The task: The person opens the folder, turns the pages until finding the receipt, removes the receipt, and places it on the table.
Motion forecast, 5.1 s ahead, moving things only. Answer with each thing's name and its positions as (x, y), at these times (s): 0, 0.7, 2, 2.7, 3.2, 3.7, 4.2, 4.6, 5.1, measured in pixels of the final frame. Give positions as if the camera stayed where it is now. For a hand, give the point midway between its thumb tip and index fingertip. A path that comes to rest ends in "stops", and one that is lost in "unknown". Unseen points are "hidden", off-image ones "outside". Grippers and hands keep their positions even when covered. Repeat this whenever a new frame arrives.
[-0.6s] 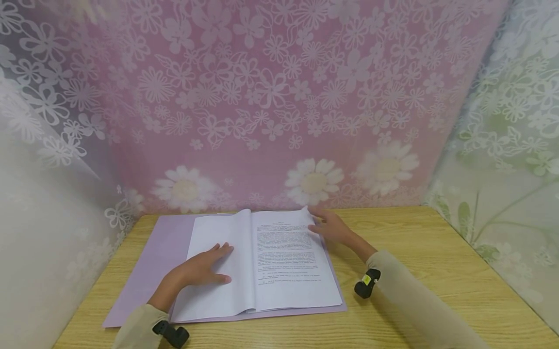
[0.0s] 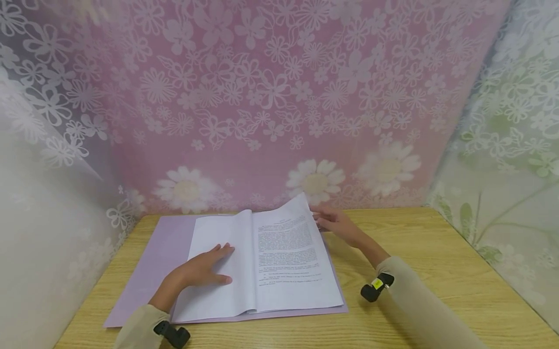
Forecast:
white page with printed paragraphs: (292, 258) (283, 258) (264, 256) (259, 259) (252, 259) (244, 264) (226, 263) (221, 265) (219, 264)
right hand: (317, 214) (305, 242) (275, 257) (271, 259) (265, 258) unknown

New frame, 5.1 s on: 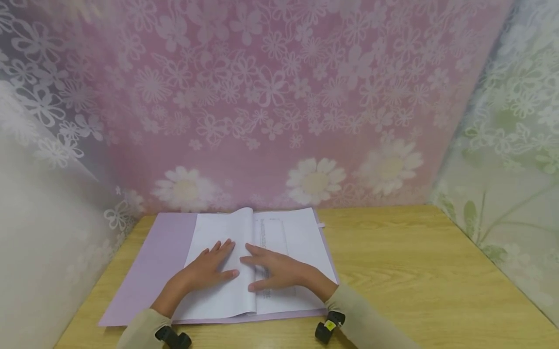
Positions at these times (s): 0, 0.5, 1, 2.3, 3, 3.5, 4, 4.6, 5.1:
white page with printed table: (293, 262) (293, 262) (293, 262) (293, 261) (293, 261) (294, 259) (289, 257) (283, 256) (271, 258)
right hand: (250, 272) (267, 241) (308, 212) (314, 207) (310, 209) (314, 207) (312, 225) (295, 240) (283, 254)

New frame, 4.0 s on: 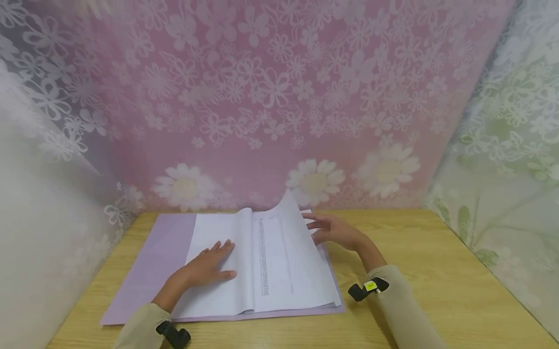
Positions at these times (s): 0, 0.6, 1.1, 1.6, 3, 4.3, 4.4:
white page with printed table: (288, 256) (283, 254) (271, 256) (263, 262) (222, 263) stops
left hand: (241, 257) (241, 254) (247, 238) (254, 239) (241, 252) (240, 258) (240, 258)
right hand: (311, 225) (295, 239) (283, 253) (274, 256) (255, 274) (314, 214) (313, 214)

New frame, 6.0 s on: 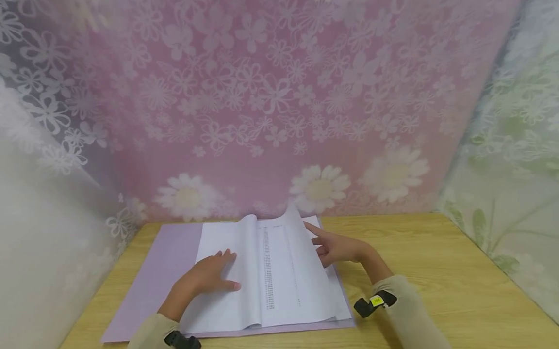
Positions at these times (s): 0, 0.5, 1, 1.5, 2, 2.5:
white page with printed table: (292, 269) (284, 266) (284, 263) (269, 263) (250, 261) (239, 268)
left hand: (243, 269) (242, 267) (243, 253) (249, 233) (243, 236) (232, 245)
right hand: (315, 241) (302, 240) (294, 248) (286, 258) (280, 265) (277, 266)

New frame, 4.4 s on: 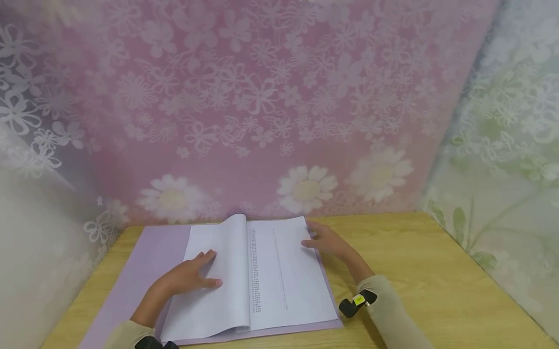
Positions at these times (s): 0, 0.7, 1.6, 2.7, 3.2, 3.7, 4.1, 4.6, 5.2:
white page with printed table: (287, 272) (285, 272) (285, 268) (274, 270) (269, 269) (262, 264) (244, 267) (229, 271) (215, 275)
left hand: (225, 266) (223, 269) (223, 268) (223, 268) (224, 260) (232, 231) (232, 234) (215, 243) (224, 252)
right hand: (309, 230) (309, 230) (309, 221) (294, 243) (286, 245) (274, 254) (266, 264) (260, 266) (254, 272)

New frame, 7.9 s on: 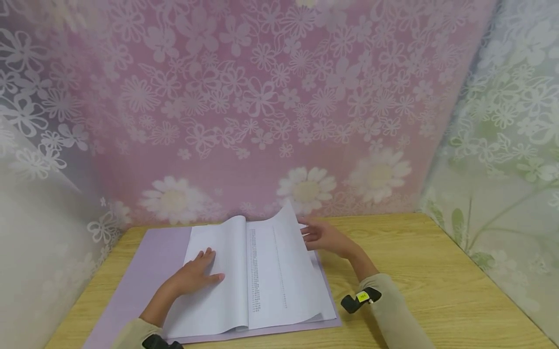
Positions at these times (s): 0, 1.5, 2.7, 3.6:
white page with printed table: (281, 269) (253, 267) (224, 270) (216, 274)
right hand: (305, 232) (271, 262) (262, 270) (299, 224)

